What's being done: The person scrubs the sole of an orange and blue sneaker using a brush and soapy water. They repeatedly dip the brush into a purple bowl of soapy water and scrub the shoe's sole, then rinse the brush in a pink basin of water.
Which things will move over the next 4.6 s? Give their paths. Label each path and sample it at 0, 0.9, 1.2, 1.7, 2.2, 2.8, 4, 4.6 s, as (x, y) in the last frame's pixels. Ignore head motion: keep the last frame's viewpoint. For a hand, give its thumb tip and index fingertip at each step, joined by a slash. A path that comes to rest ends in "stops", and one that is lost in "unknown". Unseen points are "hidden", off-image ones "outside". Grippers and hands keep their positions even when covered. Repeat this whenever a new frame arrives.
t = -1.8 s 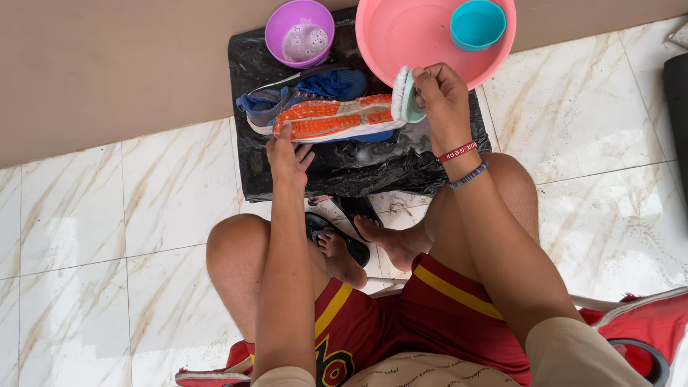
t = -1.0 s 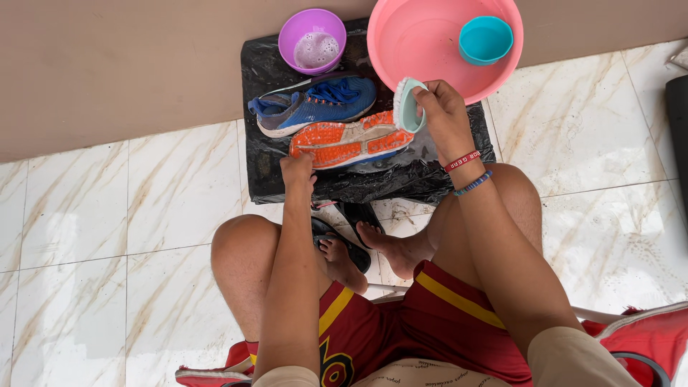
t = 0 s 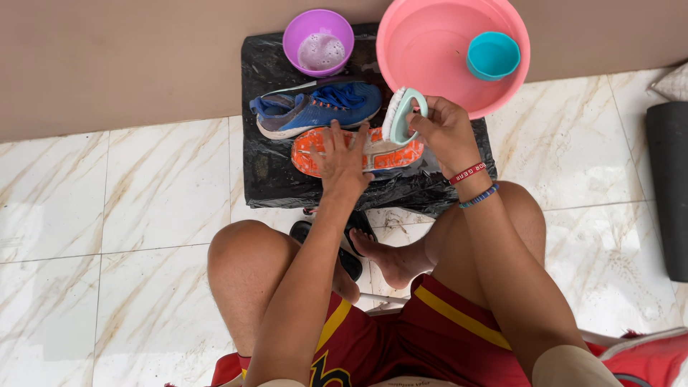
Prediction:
mint green scrub brush: (403, 116) (320, 52) (312, 55) (307, 55) (312, 51) (320, 57) stops
small teal plastic cup: (493, 56) (493, 56) (493, 56) (493, 56) (493, 56) (493, 56) (451, 44) (353, 2)
left hand: (371, 179)/(366, 124) (411, 211)/(389, 157) (411, 212)/(388, 158) (410, 212)/(387, 159) (411, 211)/(386, 158) (408, 212)/(383, 160) (382, 174)/(378, 126) (373, 179)/(375, 130)
right hand: (406, 114)/(408, 105) (312, 42)/(317, 33) (316, 66)/(305, 51) (315, 70)/(301, 52) (313, 68)/(310, 39) (468, 37)/(456, 26) (476, 38)/(461, 27) (369, 5)/outside

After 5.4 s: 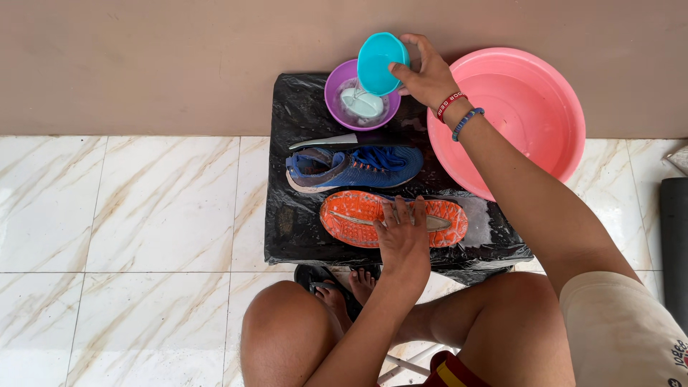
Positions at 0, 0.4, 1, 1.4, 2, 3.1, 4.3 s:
small teal plastic cup: (383, 63) (381, 68) (460, 89) (501, 126) (530, 141) stops
left hand: (416, 242)/(417, 199) (416, 240)/(417, 199) (419, 248)/(417, 198) (386, 238)/(398, 192) (393, 242)/(392, 198) (393, 238)/(390, 196) (388, 238)/(390, 195)
right hand: (392, 66)/(399, 41) (385, 69)/(406, 40) (492, 76)/(478, 78) (494, 105)/(503, 84) (360, 115)/(357, 88) (353, 112)/(357, 86) (341, 107)/(356, 84)

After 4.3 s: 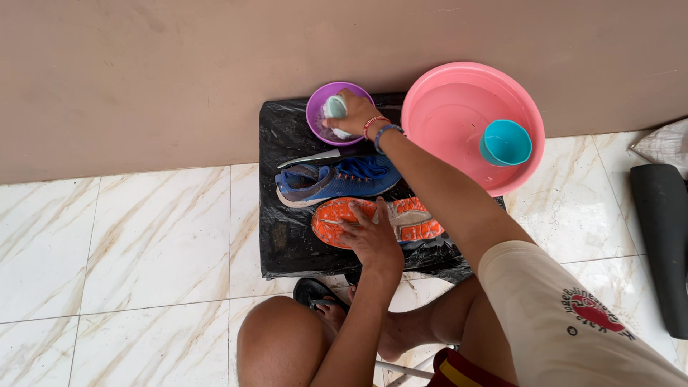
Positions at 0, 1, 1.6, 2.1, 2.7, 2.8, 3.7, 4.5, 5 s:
blue sneaker with orange sole: (378, 221) (378, 210) (386, 247) (387, 254) (389, 241) (387, 241) (390, 246) (382, 264) (394, 265)
mint green scrub brush: (337, 111) (419, 207) (457, 179) (443, 213) (429, 222) (406, 254) (431, 224) (398, 265) (421, 225)
left hand: (380, 240)/(378, 199) (340, 215)/(314, 220) (378, 235)/(368, 200) (394, 224)/(379, 183) (356, 208)/(389, 196) (363, 202)/(395, 190) (367, 211)/(400, 207) (381, 227)/(373, 201) (366, 237)/(404, 228)
right hand: (324, 123)/(336, 101) (405, 200)/(406, 192) (456, 163)/(449, 155) (434, 212)/(447, 174) (415, 227)/(429, 188) (385, 259)/(398, 222) (407, 224)/(419, 193) (372, 269)/(378, 237) (401, 224)/(408, 197)

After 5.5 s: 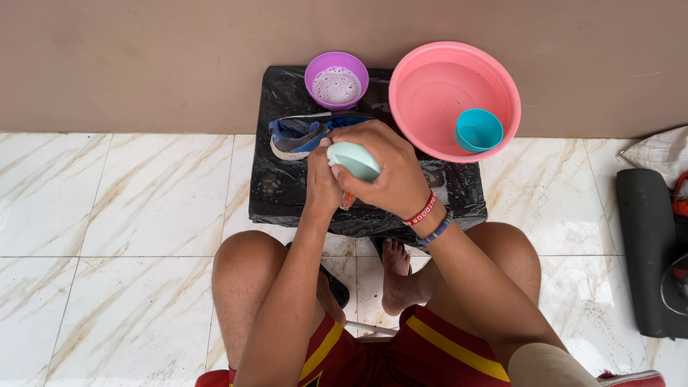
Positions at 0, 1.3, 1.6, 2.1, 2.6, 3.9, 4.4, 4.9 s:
blue sneaker with orange sole: (346, 177) (336, 160) (337, 162) (336, 157) (339, 161) (341, 162) (346, 169) (346, 163)
mint green scrub brush: (353, 160) (356, 151) (358, 146) (345, 163) (362, 141) (350, 159) (360, 153) (370, 141)
left hand: (331, 157)/(329, 142) (316, 132)/(344, 124) (317, 127)/(347, 122) (315, 124)/(348, 121) (312, 121)/(340, 119) (322, 126)/(350, 124) (331, 134)/(358, 128) (337, 121)/(358, 116)
right hand: (333, 166)/(334, 139) (345, 154)/(358, 128) (347, 151)/(363, 126) (332, 171)/(339, 143) (352, 145)/(366, 122) (335, 167)/(342, 135) (343, 158)/(346, 131) (354, 142)/(361, 119)

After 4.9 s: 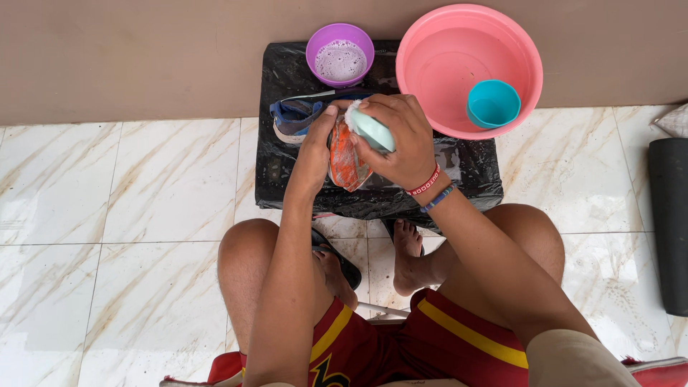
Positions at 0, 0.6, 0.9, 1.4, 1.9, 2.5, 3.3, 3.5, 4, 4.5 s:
mint green scrub brush: (370, 129) (341, 189) (351, 166) (341, 190) (342, 177) (355, 151) (357, 160) (364, 149) (372, 129) (358, 148)
left hand: (335, 108)/(358, 101) (326, 110)/(359, 113) (325, 108)/(359, 112) (322, 106)/(356, 109) (316, 105)/(349, 106) (318, 106)/(349, 103) (330, 109)/(361, 110) (338, 111)/(359, 112) (325, 110)/(350, 108) (321, 110)/(350, 109)
right hand: (353, 130)/(359, 106) (328, 194)/(323, 182) (337, 171)/(335, 153) (331, 197)/(326, 184) (331, 184)/(331, 169) (334, 158)/(339, 133) (339, 165)/(338, 147) (344, 151)/(343, 134) (353, 129)/(362, 106) (338, 155)/(345, 123)

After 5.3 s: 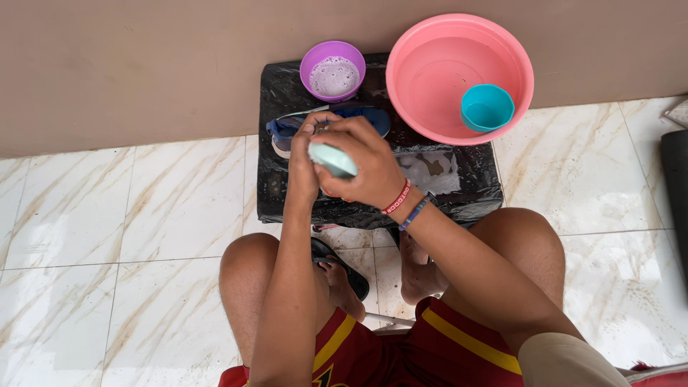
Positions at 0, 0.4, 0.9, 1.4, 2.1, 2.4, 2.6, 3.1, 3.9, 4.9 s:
blue sneaker with orange sole: (327, 159) (338, 172) (341, 164) stops
mint green scrub brush: (332, 159) (336, 146) (352, 114) (337, 138) (332, 149) (345, 131) (345, 130) (355, 125) (346, 146) (383, 120)
left hand: (309, 128)/(338, 120) (303, 127)/(340, 124) (290, 138)/(345, 122) (286, 133)/(339, 121) (275, 135)/(339, 118) (283, 128)/(339, 122) (286, 134)/(343, 122) (285, 135)/(343, 121) (287, 138)/(347, 132) (311, 124)/(336, 126)
right hand: (316, 165)/(313, 136) (320, 151)/(332, 135) (337, 116)/(346, 107) (315, 140)/(329, 131) (314, 155)/(326, 142) (330, 136)/(351, 115) (333, 136)/(346, 113) (344, 124)/(361, 108) (330, 151)/(346, 130) (369, 112)/(385, 102)

